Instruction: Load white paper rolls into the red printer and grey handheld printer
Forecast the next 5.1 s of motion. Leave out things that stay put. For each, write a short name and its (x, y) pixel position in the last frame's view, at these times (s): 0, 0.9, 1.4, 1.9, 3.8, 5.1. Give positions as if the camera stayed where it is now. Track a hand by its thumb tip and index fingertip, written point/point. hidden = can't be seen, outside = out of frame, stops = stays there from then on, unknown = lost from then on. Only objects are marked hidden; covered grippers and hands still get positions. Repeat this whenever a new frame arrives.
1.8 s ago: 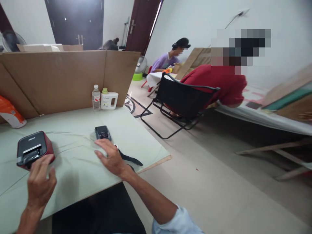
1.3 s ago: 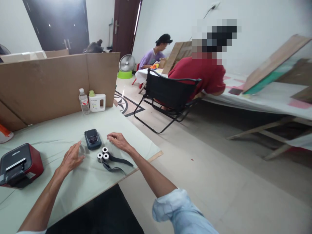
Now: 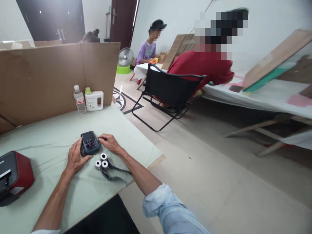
left hand: (90, 154)/(82, 138) (90, 154)/(82, 139) (90, 154)/(81, 140) (88, 158)/(81, 144) outside/(9, 222) (90, 155)/(83, 143)
right hand: (99, 140)/(97, 140) (98, 143)/(94, 142) (98, 143)/(94, 142) (120, 144)/(120, 135) (135, 142)/(136, 135) (93, 148)/(92, 150)

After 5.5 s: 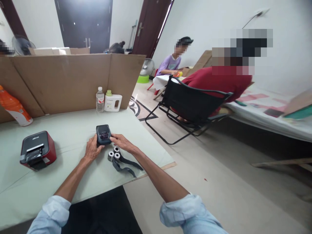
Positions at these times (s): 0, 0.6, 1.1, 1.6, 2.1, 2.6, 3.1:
grey handheld printer: (103, 135) (82, 140) (80, 144) stops
white paper roll with grey tail: (111, 155) (111, 155) (111, 155) (111, 155) (111, 153) (116, 147) hidden
white paper roll with black tail: (117, 150) (117, 150) (117, 150) (117, 150) (116, 148) (119, 146) (122, 143)
left hand: (102, 145)/(98, 133) (82, 151)/(77, 139) (80, 154)/(74, 145) stops
right hand: (109, 138)/(106, 139) (86, 143)/(85, 144) (83, 155)/(84, 144) (111, 162)/(110, 148) (111, 157)/(111, 154) (117, 150)/(116, 147) (105, 151)/(102, 142)

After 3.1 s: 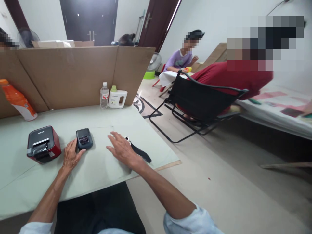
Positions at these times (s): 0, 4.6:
left hand: (84, 148)/(78, 138) (85, 143)/(84, 136)
right hand: (109, 146)/(106, 137) (85, 145)/(90, 132)

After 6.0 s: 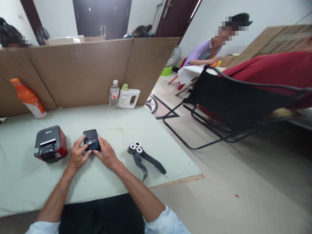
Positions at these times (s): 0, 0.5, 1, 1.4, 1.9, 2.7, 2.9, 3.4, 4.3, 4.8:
left hand: (90, 149)/(90, 145) (89, 151)/(91, 149) (90, 150)/(84, 139) (86, 148)/(85, 140) (85, 140)/(83, 140) (86, 139)/(83, 139) (85, 140)/(83, 141) (86, 139)/(84, 139) (85, 140)/(84, 134) (86, 134)/(86, 130)
right hand: (94, 151)/(97, 137) (94, 146)/(90, 142) (96, 146)/(92, 138) (95, 145)/(94, 135) stops

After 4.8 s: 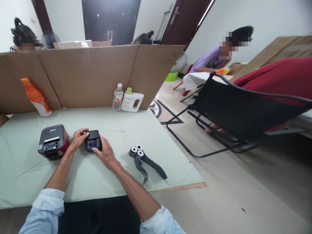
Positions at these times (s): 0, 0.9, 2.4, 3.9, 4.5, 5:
black printed label roll: hidden (92, 138) (92, 136) (121, 143) (161, 142) (151, 146)
left hand: (89, 133)/(89, 130) (88, 131)/(86, 130) (89, 137)/(91, 135) (123, 147)/(120, 147) (134, 155)/(140, 137) (135, 152)/(139, 145)
right hand: (94, 148)/(99, 134) (93, 148)/(99, 134) (94, 146)/(98, 133) (120, 148)/(119, 148) (161, 142)/(158, 143) (148, 146)/(147, 150)

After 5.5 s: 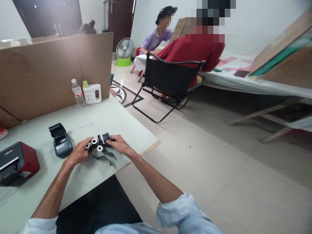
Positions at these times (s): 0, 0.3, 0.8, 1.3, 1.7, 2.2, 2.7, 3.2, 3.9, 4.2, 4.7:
white paper roll with dark tail: (100, 149) (100, 149) (100, 149) (101, 150) (98, 148) (82, 155) (62, 163) (55, 164) (60, 151) (60, 148) (60, 145)
black printed label roll: (104, 138) (106, 138) (108, 139) (110, 142) stops
left hand: (86, 152)/(94, 138) (84, 153)/(94, 138) (94, 152)/(95, 138) (97, 152)/(101, 147) (96, 151)/(98, 146) (79, 159)/(81, 149) (59, 166)/(61, 161) (49, 167)/(52, 164) (56, 154)/(59, 151) (55, 152)/(58, 148) (56, 148)/(60, 143)
right hand: (106, 141)/(109, 145) (108, 140)/(109, 143) (111, 143)/(115, 147) (104, 154)/(104, 152) (106, 151)/(103, 152) (86, 155)/(87, 156) (70, 162)/(68, 163) (73, 178)/(70, 163) (69, 153)/(63, 150) (68, 150)/(60, 151) (64, 148)/(58, 148)

